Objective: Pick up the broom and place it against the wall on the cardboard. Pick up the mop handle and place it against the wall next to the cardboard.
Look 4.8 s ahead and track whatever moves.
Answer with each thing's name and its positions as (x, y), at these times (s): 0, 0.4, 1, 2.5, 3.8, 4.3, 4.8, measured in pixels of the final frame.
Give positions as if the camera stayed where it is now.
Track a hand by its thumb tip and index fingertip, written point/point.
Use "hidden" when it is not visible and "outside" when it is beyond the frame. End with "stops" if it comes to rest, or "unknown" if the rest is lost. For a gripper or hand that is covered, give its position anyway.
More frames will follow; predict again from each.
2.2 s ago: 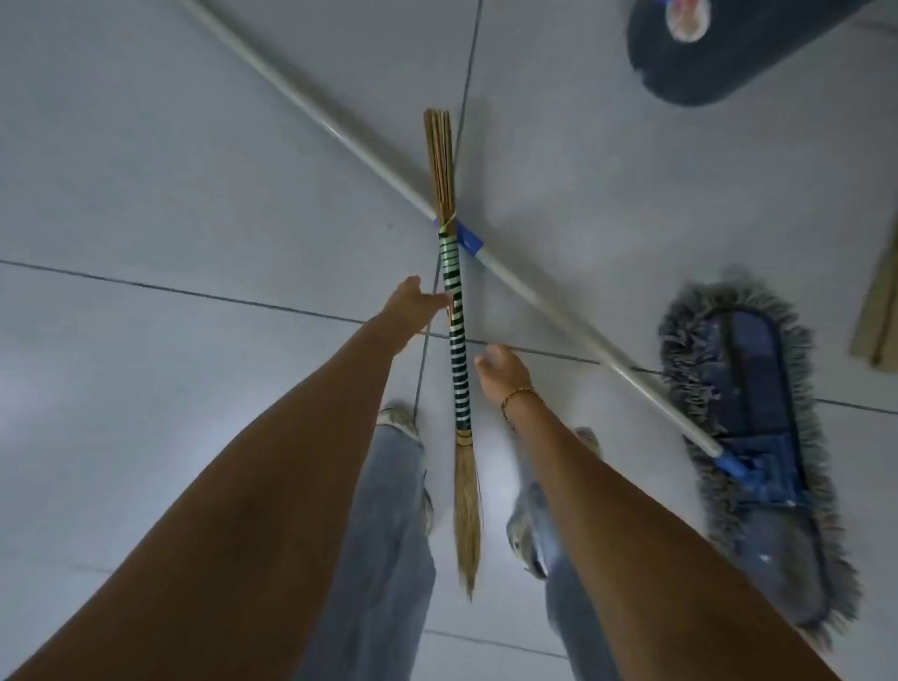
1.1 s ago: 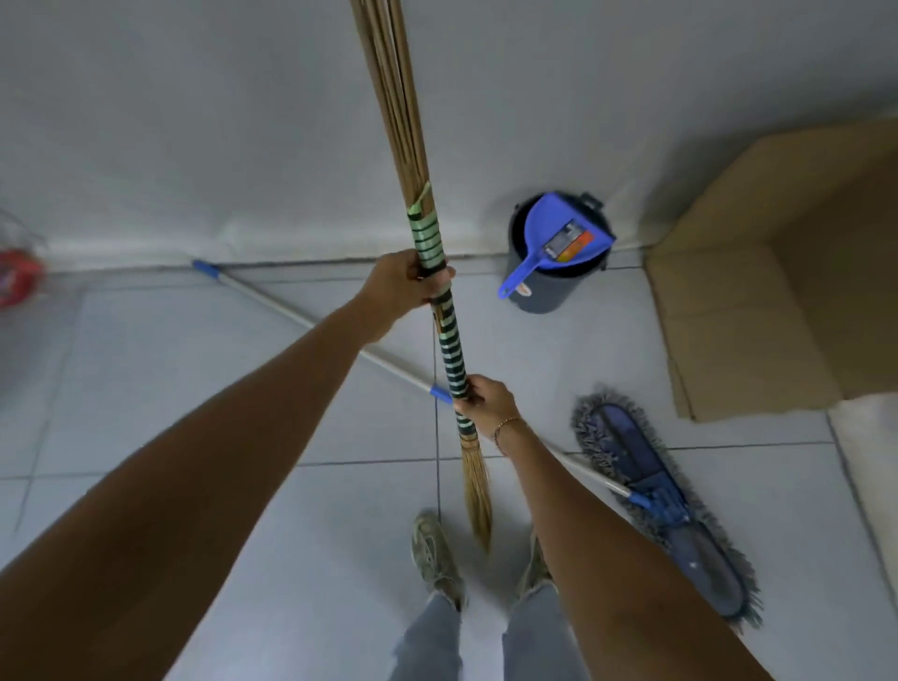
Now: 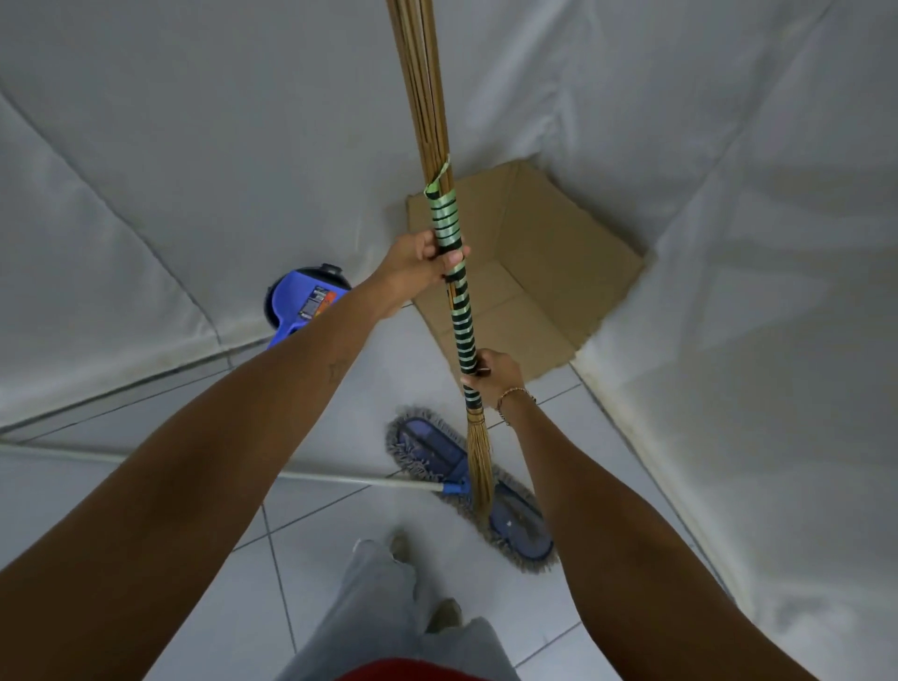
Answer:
straw broom with green-striped handle: (463, 330) (491, 258) (505, 174) (509, 209) (439, 279) stops
left hand: (458, 260)/(458, 245) (496, 183)/(491, 169) (522, 91)/(512, 89) (523, 156)/(518, 151) (393, 271)/(377, 262) (199, 448)/(168, 443) (86, 511)/(62, 504)
right hand: (462, 380)/(464, 364) (485, 305)/(488, 294) (501, 202)/(503, 197) (510, 210)/(512, 214) (432, 257)/(420, 255) (285, 379)/(294, 384) (161, 444)/(176, 453)

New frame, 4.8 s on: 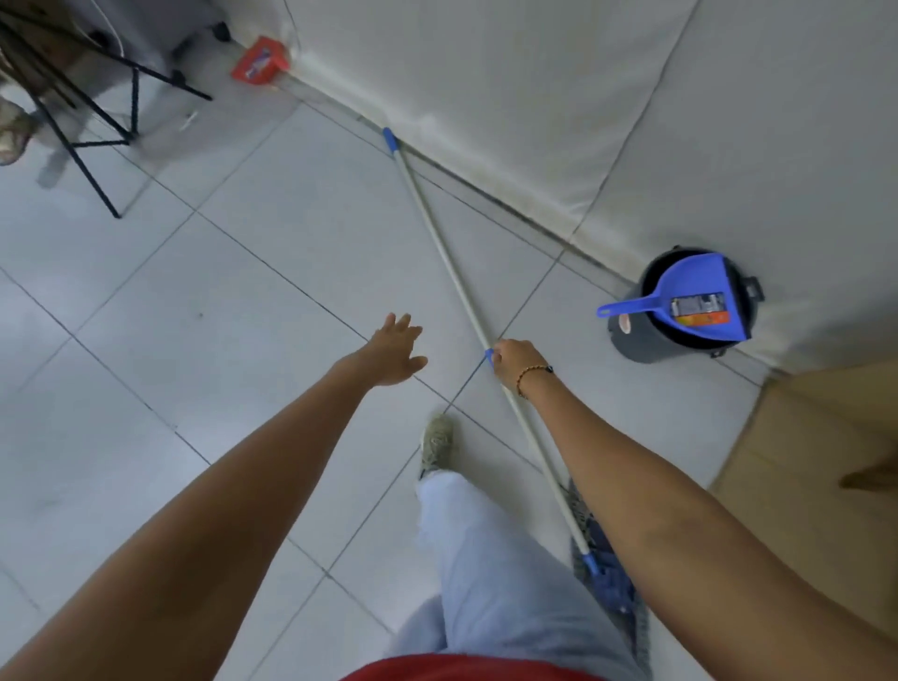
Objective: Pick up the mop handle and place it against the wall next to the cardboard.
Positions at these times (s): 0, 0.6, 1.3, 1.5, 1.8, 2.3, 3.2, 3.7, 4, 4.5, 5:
blue flat mop with white handle: (490, 355) (490, 355) (490, 355) (492, 353) (493, 350) (544, 281) (856, 422) outside outside outside outside
left hand: (424, 356)/(415, 321) (417, 236)/(422, 236) (469, 297)/(450, 287) (474, 296)/(459, 289) (468, 276)/(459, 277) (541, 162)/(535, 144) outside unknown
right hand: (502, 350)/(500, 363) (509, 307)/(503, 307) (491, 354)/(504, 347) (484, 353)/(492, 350) (484, 351)/(494, 351) (538, 296)/(545, 289) (831, 406)/(840, 414) outside outside outside outside

